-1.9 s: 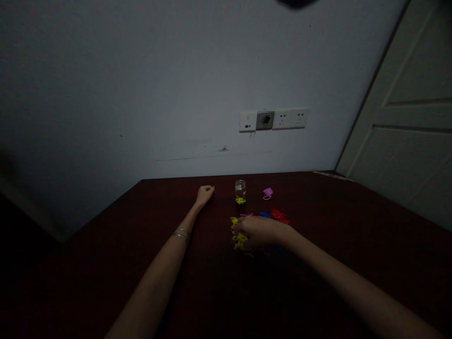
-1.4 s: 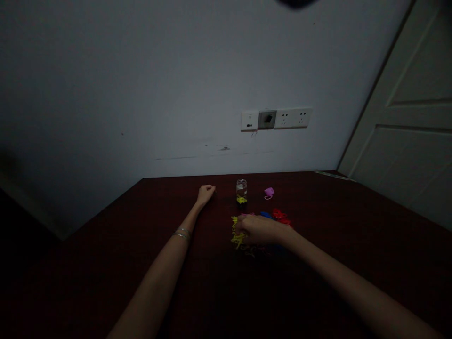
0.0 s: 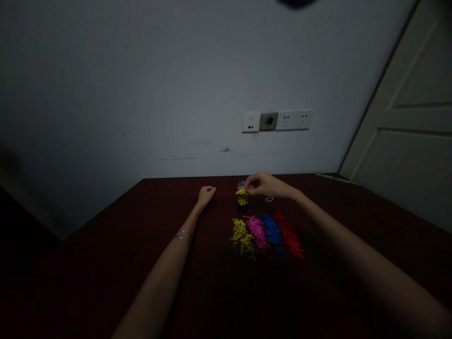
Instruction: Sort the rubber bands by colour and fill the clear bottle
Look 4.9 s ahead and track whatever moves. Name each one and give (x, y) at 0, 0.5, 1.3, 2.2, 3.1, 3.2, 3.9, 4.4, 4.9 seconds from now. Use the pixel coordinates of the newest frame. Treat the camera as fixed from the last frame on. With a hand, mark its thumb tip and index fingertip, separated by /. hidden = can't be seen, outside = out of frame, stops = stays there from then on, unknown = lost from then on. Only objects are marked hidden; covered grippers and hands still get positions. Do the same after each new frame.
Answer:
bunch of yellow rubber bands: (242, 192) (244, 178) (243, 183) hidden hidden hidden hidden hidden hidden
left hand: (215, 188)/(216, 194) (216, 188)/(216, 194) (216, 188)/(216, 194) (216, 188)/(216, 194) (216, 188)/(216, 194) (216, 188)/(216, 194) (219, 191)/(215, 199) (234, 240)/(234, 231) (244, 254)/(239, 239)
right hand: (248, 194)/(246, 195) (250, 178)/(248, 179) (247, 181)/(244, 182) (247, 180)/(243, 181) (290, 184)/(291, 192) (293, 189)/(295, 197) (295, 193)/(296, 200) stops

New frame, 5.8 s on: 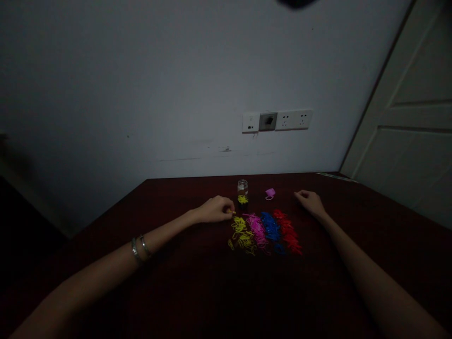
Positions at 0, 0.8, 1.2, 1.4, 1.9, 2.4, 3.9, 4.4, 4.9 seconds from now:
small pinch of yellow rubber bands: (234, 214) (244, 174) (246, 175) (246, 177) (245, 179) (244, 183) hidden hidden hidden
left hand: (230, 215)/(233, 215) (241, 174)/(243, 176) (245, 176)/(246, 177) (245, 178)/(246, 178) (243, 181)/(245, 180) (245, 180)/(244, 180) (217, 186)/(219, 192) (211, 184)/(214, 189) (212, 185)/(215, 189)
right hand: (295, 193)/(295, 200) (295, 193)/(295, 200) (295, 193)/(295, 199) (295, 193)/(296, 199) (295, 193)/(296, 199) (296, 193)/(297, 199) (268, 202)/(263, 205) (242, 229)/(236, 228) (239, 225)/(236, 225)

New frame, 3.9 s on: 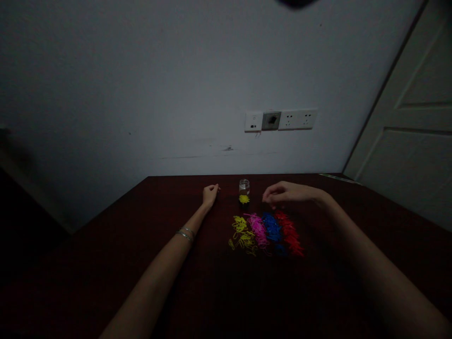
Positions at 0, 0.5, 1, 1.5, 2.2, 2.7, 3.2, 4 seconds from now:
bunch of yellow rubber bands: (239, 224) (236, 228) (236, 226) (234, 227) (230, 225) (241, 184) (244, 174) (243, 181)
right hand: (270, 202)/(264, 205) (242, 228)/(236, 227) (239, 224)/(236, 224) (239, 224)/(237, 227) (234, 226)/(228, 226) (242, 185)/(239, 184) (244, 177)/(244, 174) (245, 181)/(243, 179)

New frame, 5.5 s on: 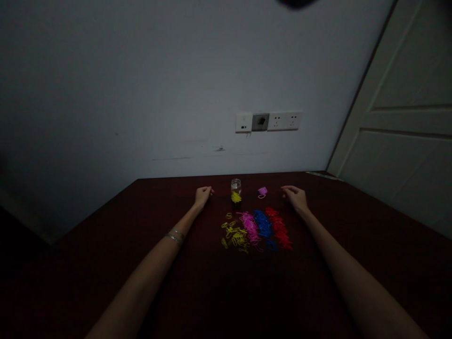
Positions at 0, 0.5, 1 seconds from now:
left hand: (211, 187)/(214, 193) (222, 205)/(220, 208) (233, 224)/(237, 221)

